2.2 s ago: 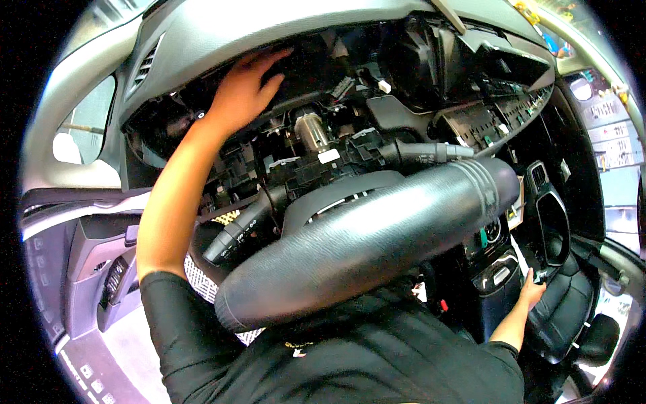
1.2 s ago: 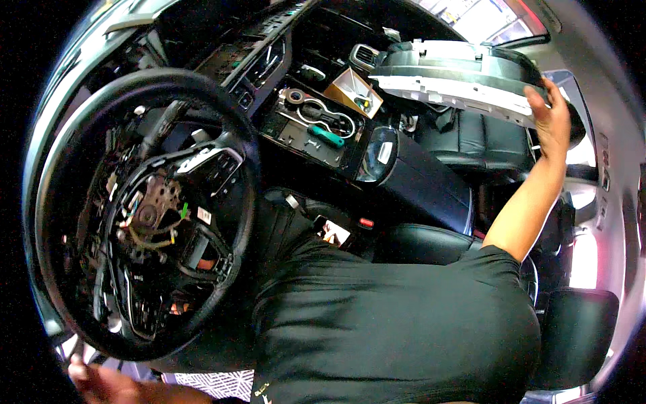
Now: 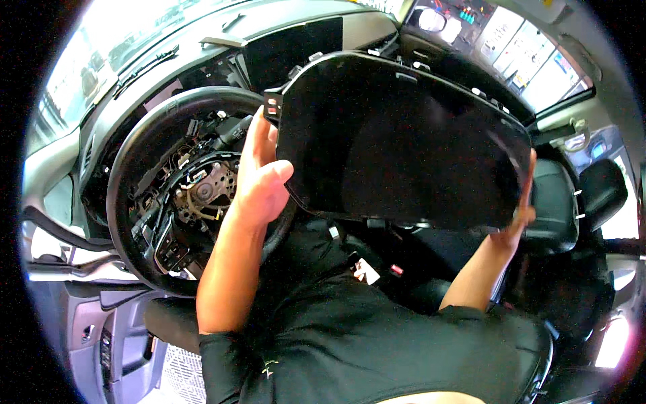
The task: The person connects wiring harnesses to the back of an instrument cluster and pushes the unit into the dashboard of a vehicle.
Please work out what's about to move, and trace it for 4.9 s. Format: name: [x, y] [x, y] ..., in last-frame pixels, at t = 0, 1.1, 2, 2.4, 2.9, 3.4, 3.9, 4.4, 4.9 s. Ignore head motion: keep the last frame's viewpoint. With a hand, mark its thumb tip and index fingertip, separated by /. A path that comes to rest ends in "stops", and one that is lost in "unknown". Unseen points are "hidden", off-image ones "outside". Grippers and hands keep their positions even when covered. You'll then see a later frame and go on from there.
instrument cluster with black face and white back: [399, 143] [393, 140] [323, 23] [257, 26] [175, 79] [123, 105] [62, 170] [64, 220] [96, 194]
left hand: [287, 160]/[287, 94] [290, 109]/[305, 92] [225, 1]/[229, 4] [145, 56]/[143, 41] [99, 144]/[85, 124] [133, 213]/[114, 209] [98, 219]/[71, 199] [104, 219]/[90, 211] [112, 211]/[109, 192]
right hand: [530, 191]/[529, 150] [503, 151]/[483, 140] [433, 46]/[433, 35] outside outside unknown

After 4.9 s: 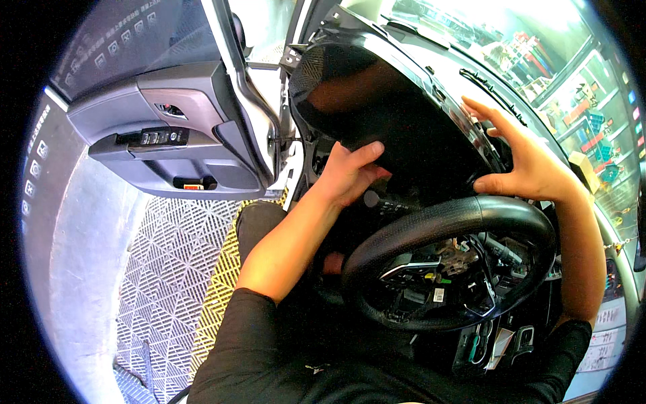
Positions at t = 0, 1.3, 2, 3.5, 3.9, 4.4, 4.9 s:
instrument cluster with black face and white back: [394, 116] [391, 144] [407, 143] [440, 131] [443, 133] [442, 137] [441, 141]
left hand: [380, 145]/[385, 122] [306, 136]/[334, 119] [299, 120]/[341, 110] [310, 127]/[375, 114] [318, 128]/[375, 114] [315, 126]/[371, 116] [311, 130]/[372, 123]
right hand: [485, 186]/[468, 100] [487, 165]/[456, 111] [555, 196]/[555, 173] [558, 190]/[554, 178] [563, 207]/[559, 194] [566, 207]/[561, 193] [572, 208]/[566, 192]

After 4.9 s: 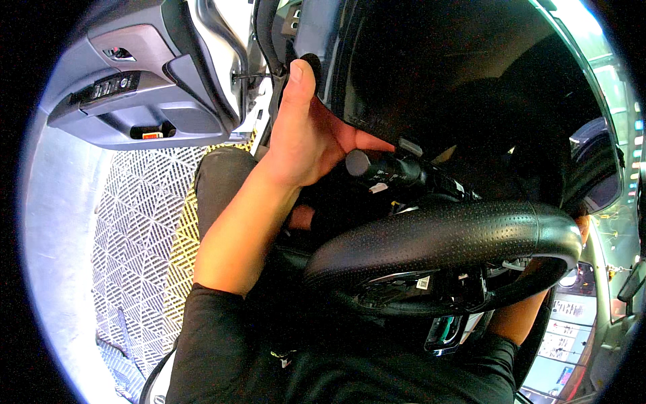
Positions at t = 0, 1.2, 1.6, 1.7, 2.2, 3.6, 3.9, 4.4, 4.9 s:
instrument cluster with black face and white back: [454, 96] [587, 181] [605, 244] [603, 247] [548, 179] [488, 149] [450, 144] [439, 141] [465, 141]
left hand: [273, 57]/[366, 55] [632, 158]/[613, 98] [619, 276]/[631, 218] [617, 277]/[630, 221] [568, 204]/[564, 172] [384, 101]/[423, 73] [385, 83]/[420, 64] [375, 75]/[422, 54] [396, 76]/[448, 62]
right hand: [578, 213]/[573, 193] [601, 232]/[606, 210] unknown

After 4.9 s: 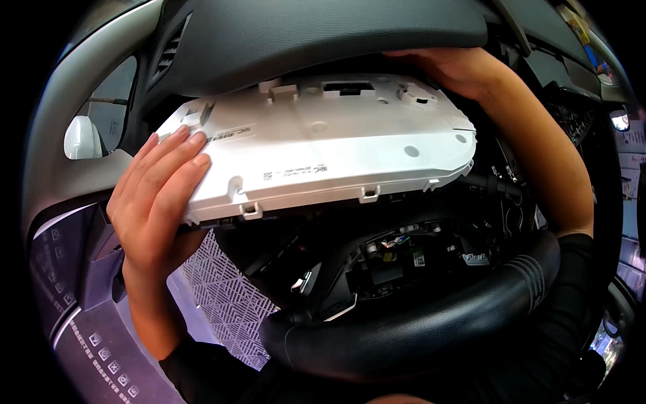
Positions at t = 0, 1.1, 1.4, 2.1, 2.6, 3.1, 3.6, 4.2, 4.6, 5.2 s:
instrument cluster with black face and white back: [323, 146] [355, 112] [356, 111] [353, 110] [355, 115] [352, 123] [353, 117] [351, 114] stops
left hand: [207, 196]/[203, 152] [241, 159]/[259, 101] [249, 154]/[264, 103] [253, 157]/[263, 104] [244, 166]/[264, 111] [249, 174]/[268, 128] [251, 167]/[267, 115] [249, 164]/[262, 115] [246, 165]/[262, 115] [240, 167]/[259, 111]
right hand: [389, 44]/[381, 47] [393, 48]/[379, 35] [390, 51]/[374, 39] [397, 49]/[387, 39] [394, 51]/[378, 38] [386, 69]/[375, 53] [395, 53]/[381, 34] [407, 43]/[401, 28] [406, 47]/[399, 33] [407, 61]/[399, 45]

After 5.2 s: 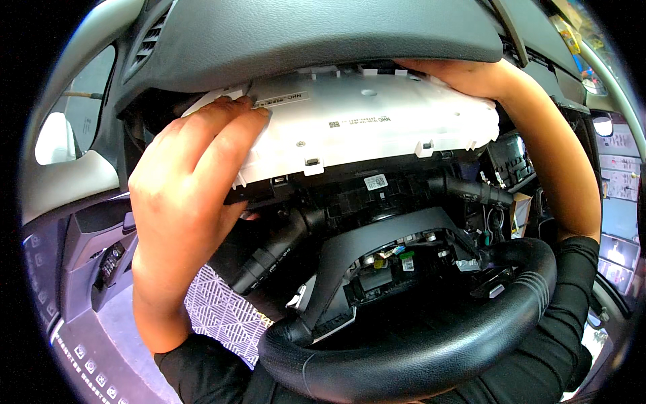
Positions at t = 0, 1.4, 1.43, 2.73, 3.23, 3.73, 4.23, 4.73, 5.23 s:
gray wiring harness connector: hidden [361, 64] [361, 64] hidden hidden [379, 61] [367, 62] [358, 65] hidden
left hand: [225, 174]/[252, 112] [222, 181]/[254, 121] [223, 182]/[253, 122] [220, 176]/[249, 119] [221, 170]/[253, 112] [225, 176]/[253, 117] [225, 176]/[254, 116] [234, 188]/[256, 133] [230, 183]/[254, 132]
right hand: [406, 64]/[398, 47] [388, 72]/[376, 45] [389, 73]/[375, 48] [401, 72]/[390, 53] [404, 67]/[401, 57] [406, 70]/[384, 61] [389, 55]/[378, 43] [386, 58]/[377, 34] unknown

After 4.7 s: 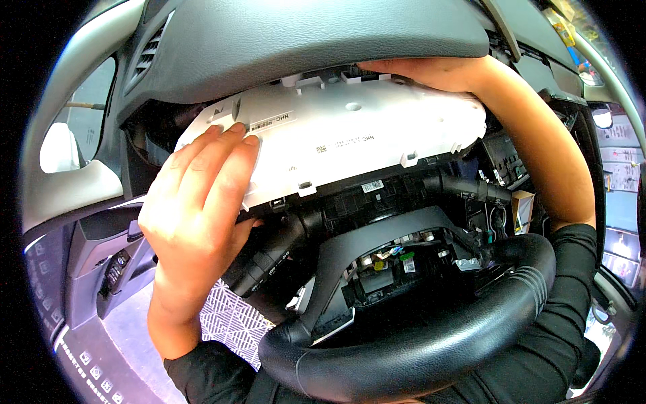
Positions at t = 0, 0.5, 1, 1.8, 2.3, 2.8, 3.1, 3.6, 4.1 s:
gray wiring harness connector: [351, 70] hidden hidden [441, 74] [462, 66] [463, 63] [463, 62] [463, 63] [448, 76]
left hand: [233, 194]/[251, 140] [229, 189]/[249, 138] [240, 188]/[255, 155] [249, 196]/[260, 168] [232, 197]/[256, 165] [228, 208]/[249, 156] [225, 207]/[247, 157] unknown

